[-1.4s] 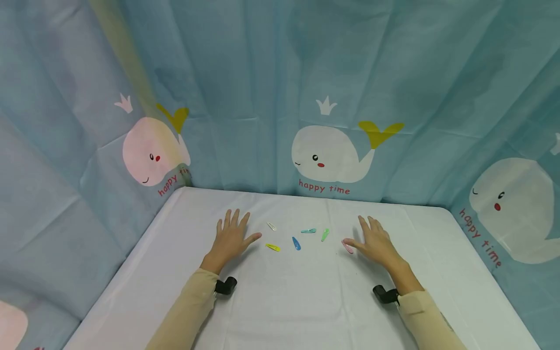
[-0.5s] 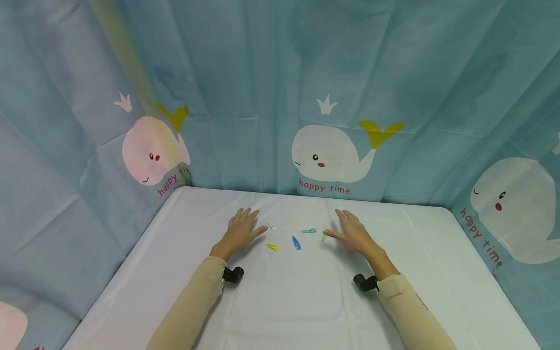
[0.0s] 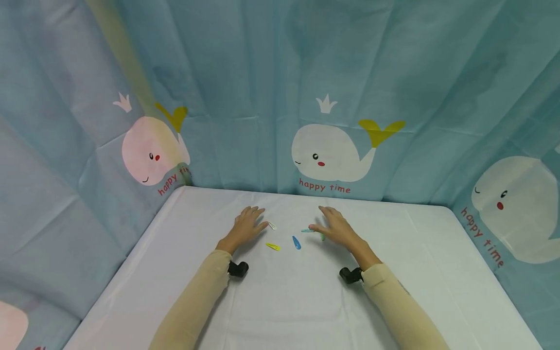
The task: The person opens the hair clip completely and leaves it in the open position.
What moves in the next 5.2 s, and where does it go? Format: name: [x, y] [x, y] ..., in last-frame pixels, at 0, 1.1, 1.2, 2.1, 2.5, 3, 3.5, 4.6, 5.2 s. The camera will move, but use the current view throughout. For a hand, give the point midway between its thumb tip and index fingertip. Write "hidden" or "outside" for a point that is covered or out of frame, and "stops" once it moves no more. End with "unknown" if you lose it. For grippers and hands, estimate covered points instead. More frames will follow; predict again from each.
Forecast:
white hair clip: [272, 226] [272, 226] [272, 226] [271, 226] [272, 227] [272, 226] [274, 228] [281, 227] [285, 227]
left hand: [260, 217] [263, 221] [263, 222] [263, 227] [263, 229] [263, 229] [265, 229] [273, 230] [277, 230]
right hand: [309, 218] [273, 221] [271, 222] [268, 229] [268, 230] [269, 228] [271, 229] [278, 228] [283, 228]

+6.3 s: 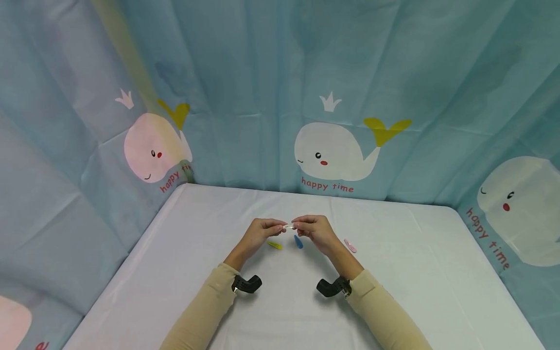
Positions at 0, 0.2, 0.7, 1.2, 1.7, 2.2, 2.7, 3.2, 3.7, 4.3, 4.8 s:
white hair clip: [290, 226] [290, 226] [289, 225] [288, 225] [285, 222] [284, 220] [282, 218] [277, 219] stops
left hand: [279, 228] [280, 226] [279, 225] [277, 224] [275, 221] [273, 219] [271, 218] [266, 219] [264, 223] stops
right hand: [288, 224] [288, 223] [287, 223] [287, 225] [285, 223] [283, 221] [281, 218] [277, 218] [275, 222] stops

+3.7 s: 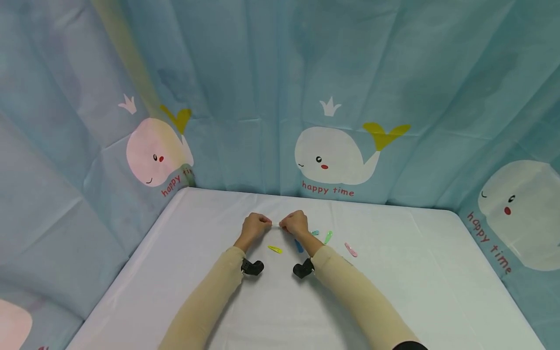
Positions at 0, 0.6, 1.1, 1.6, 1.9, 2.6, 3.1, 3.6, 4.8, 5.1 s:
yellow hair clip: [276, 250] [276, 250] [276, 250] [276, 250] [276, 250] [275, 249] [277, 245] [284, 244] [288, 238] [288, 238]
left hand: [265, 226] [266, 225] [264, 228] [265, 241] [265, 246] [266, 251] [268, 248] [276, 245] [280, 241] [279, 238]
right hand: [275, 226] [276, 227] [274, 228] [275, 241] [273, 249] [272, 253] [276, 248] [281, 244] [286, 238] [286, 238]

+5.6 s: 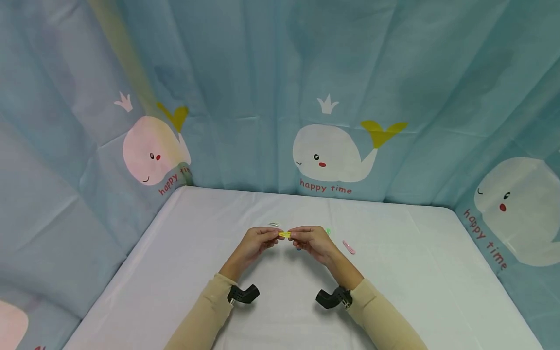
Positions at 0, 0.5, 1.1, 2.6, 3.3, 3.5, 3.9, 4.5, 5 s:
yellow hair clip: [284, 234] [284, 234] [283, 231] [285, 232] [282, 230] [280, 229] [276, 226] [272, 234] [272, 235]
left hand: [275, 234] [276, 234] [273, 231] [274, 232] [272, 230] [270, 229] [265, 228] [260, 234] [260, 236]
right hand: [284, 235] [284, 233] [282, 230] [283, 232] [282, 229] [280, 228] [275, 227] [271, 235] [272, 238]

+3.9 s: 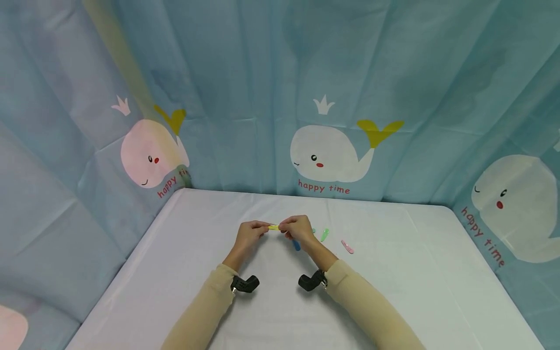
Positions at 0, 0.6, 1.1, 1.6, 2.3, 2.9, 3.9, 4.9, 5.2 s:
left hand: [263, 229] [259, 235] [258, 237] [259, 230] [286, 237] [288, 243] [287, 246] [287, 241] [288, 240]
right hand: [273, 228] [270, 236] [270, 238] [281, 228] [294, 242] [293, 249] [294, 246] [292, 237] [294, 237]

